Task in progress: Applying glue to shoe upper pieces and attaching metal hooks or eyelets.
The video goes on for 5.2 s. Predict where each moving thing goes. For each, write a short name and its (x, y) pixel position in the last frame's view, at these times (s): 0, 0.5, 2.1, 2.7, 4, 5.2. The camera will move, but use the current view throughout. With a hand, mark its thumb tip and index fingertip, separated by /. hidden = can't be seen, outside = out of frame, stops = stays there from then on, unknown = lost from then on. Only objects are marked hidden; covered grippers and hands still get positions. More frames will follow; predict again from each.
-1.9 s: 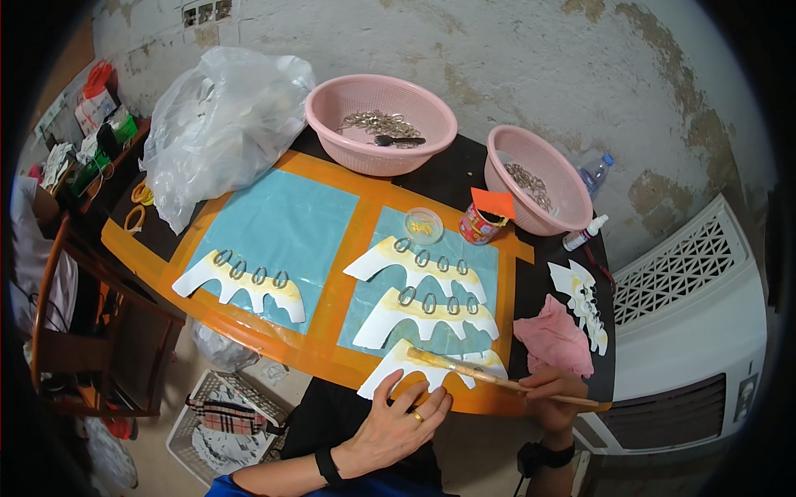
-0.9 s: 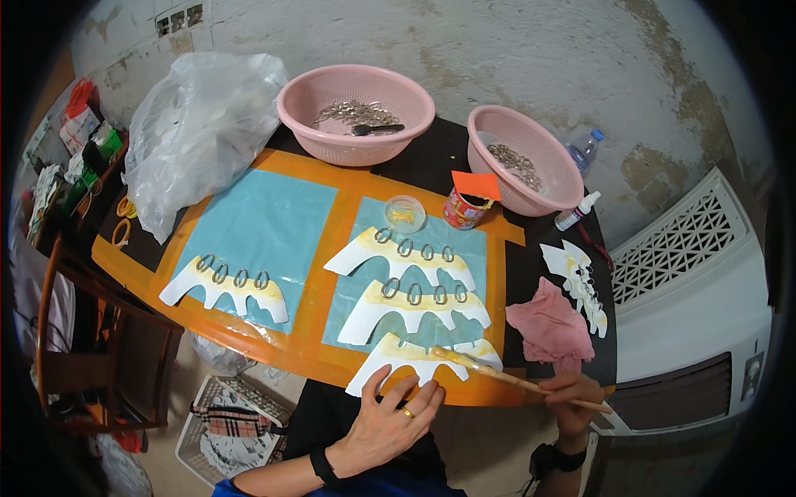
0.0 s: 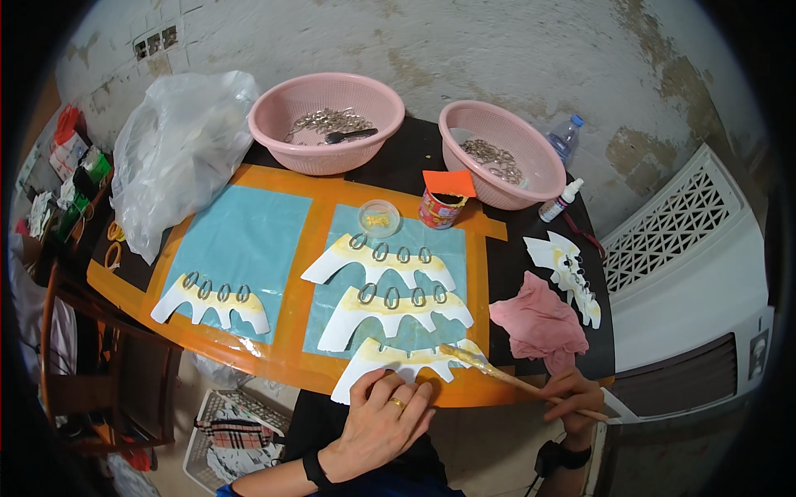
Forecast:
wooden glue brush: (520, 384) (518, 387) (581, 256) (553, 233) (545, 181) (512, 181)
left hand: (429, 414)/(429, 387) (432, 408)/(440, 380) (405, 399)/(453, 371) outside (422, 207)/(431, 189) (420, 183)/(418, 182)
right hand: (546, 409)/(544, 415) (550, 423)/(543, 424) (625, 257)/(621, 256) (604, 233)/(595, 231) (554, 174)/(560, 173) (498, 179)/(506, 178)

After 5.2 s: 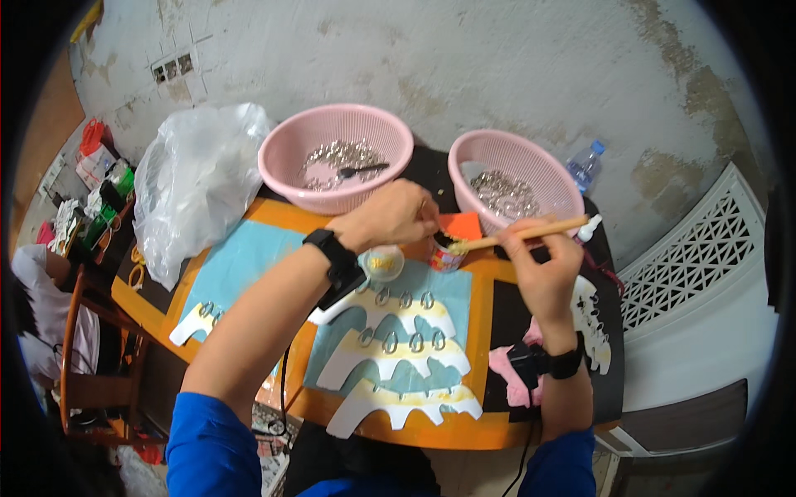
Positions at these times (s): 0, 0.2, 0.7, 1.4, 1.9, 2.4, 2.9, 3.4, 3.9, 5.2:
wooden glue brush: (517, 235) (542, 243) (558, 234) (607, 208) (543, 362) (527, 406) (525, 407) (529, 417) (529, 411) (537, 427)
left hand: (429, 228)/(428, 225) (431, 236)/(428, 232) (428, 235)/(429, 229) (428, 215)/(440, 198) (390, 448)/(404, 430) (414, 449)/(419, 430) (415, 446)/(418, 429) (412, 445)/(417, 428) (414, 445)/(417, 430) (418, 448)/(426, 429)
right hand: (503, 232)/(511, 231) (532, 236)/(540, 236) (569, 219)/(574, 224) (665, 222)/(654, 216) (598, 352)/(593, 352) (565, 404)/(564, 405) (558, 407)/(561, 407) (563, 424)/(569, 420) (561, 414)/(568, 413) (551, 442)/(561, 436)

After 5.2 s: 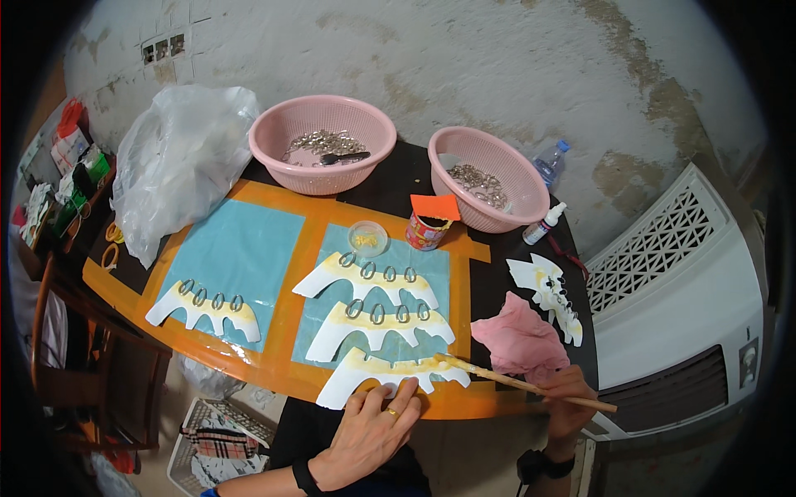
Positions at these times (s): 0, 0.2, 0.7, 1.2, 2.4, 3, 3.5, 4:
wooden glue brush: (525, 386) (530, 388) (525, 399) (531, 390) (519, 398) (469, 385) (483, 395) (476, 394)
right hand: (542, 398)/(550, 394) (547, 399)/(555, 395) (544, 404)/(551, 407) (549, 401)/(558, 401) (530, 408)/(542, 406) (493, 393)/(502, 396) (506, 405)/(515, 415) (498, 408)/(509, 416)

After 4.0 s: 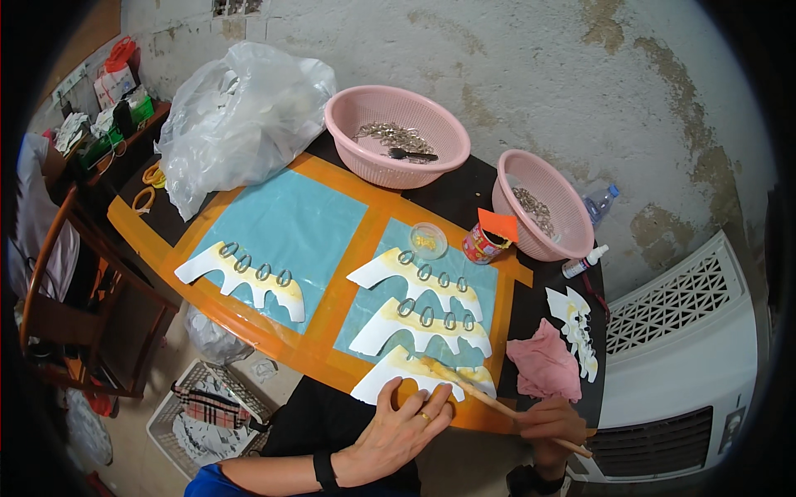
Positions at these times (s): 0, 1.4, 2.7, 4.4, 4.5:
wooden glue brush: (505, 409) (490, 399) (545, 419) (567, 327) (564, 325)
right hand: (523, 425)/(530, 434) (517, 413)/(516, 419) (560, 433)/(562, 437) (601, 348)/(594, 343) (596, 342)/(590, 338)

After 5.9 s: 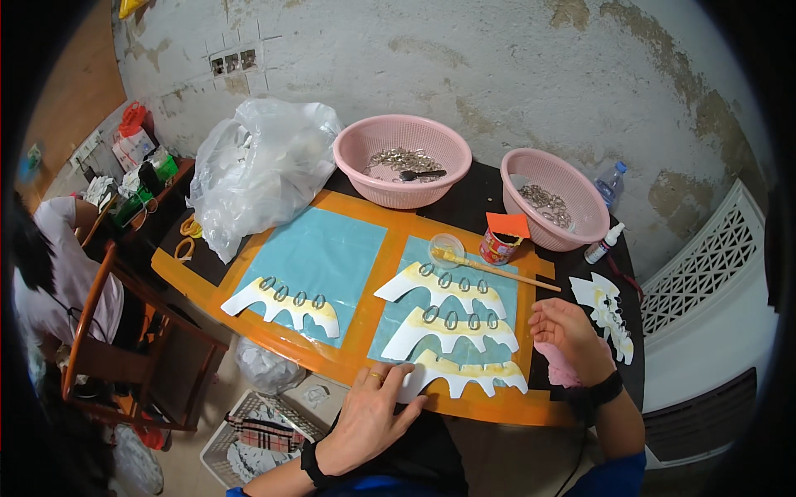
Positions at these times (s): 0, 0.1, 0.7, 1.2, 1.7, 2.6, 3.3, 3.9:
white shoe upper piece: (458, 375) (459, 375) (461, 375) (466, 372) (459, 363) (312, 262) (317, 272) (307, 268)
left hand: (420, 398)/(410, 367) (425, 400)/(414, 369) (424, 402)/(415, 384) (427, 386)/(424, 369) (418, 379)/(426, 369) (274, 265)/(273, 251) (274, 269)/(278, 263) (256, 256)/(255, 237)
right hand: (547, 303)/(536, 310) (537, 318)/(529, 324) (532, 353)/(526, 353) (522, 340)/(512, 335) (502, 337)/(480, 347) (343, 227)/(340, 246) (337, 246)/(346, 247) (494, 220)/(489, 220)

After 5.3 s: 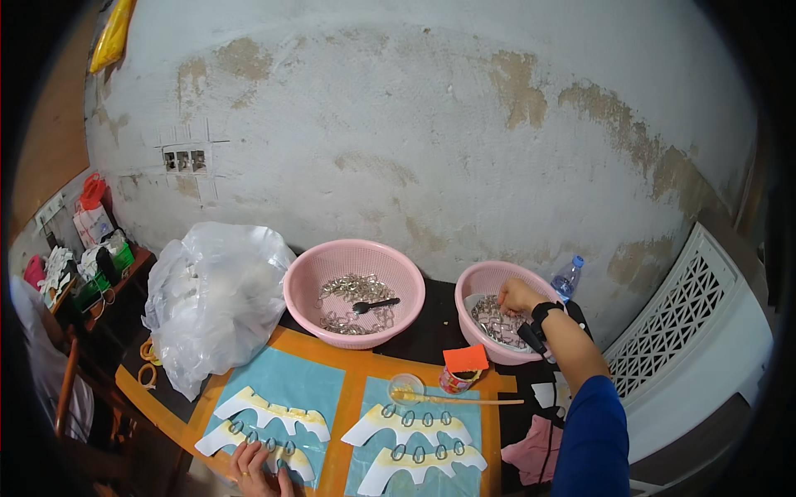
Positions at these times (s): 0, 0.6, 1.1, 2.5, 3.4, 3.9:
oval metal ring: hidden hidden (522, 299) (267, 432) (263, 404) (264, 406)
left hand: (280, 468)/(264, 448) (281, 467)/(272, 452) (282, 466)/(272, 451) (280, 443)/(270, 434) (199, 417)/(210, 411) (215, 410)/(238, 408)
right hand: (502, 315)/(499, 305) (502, 319)/(501, 319) (520, 291)/(521, 290) (271, 436)/(268, 429) (262, 398)/(263, 398) (262, 401)/(263, 400)

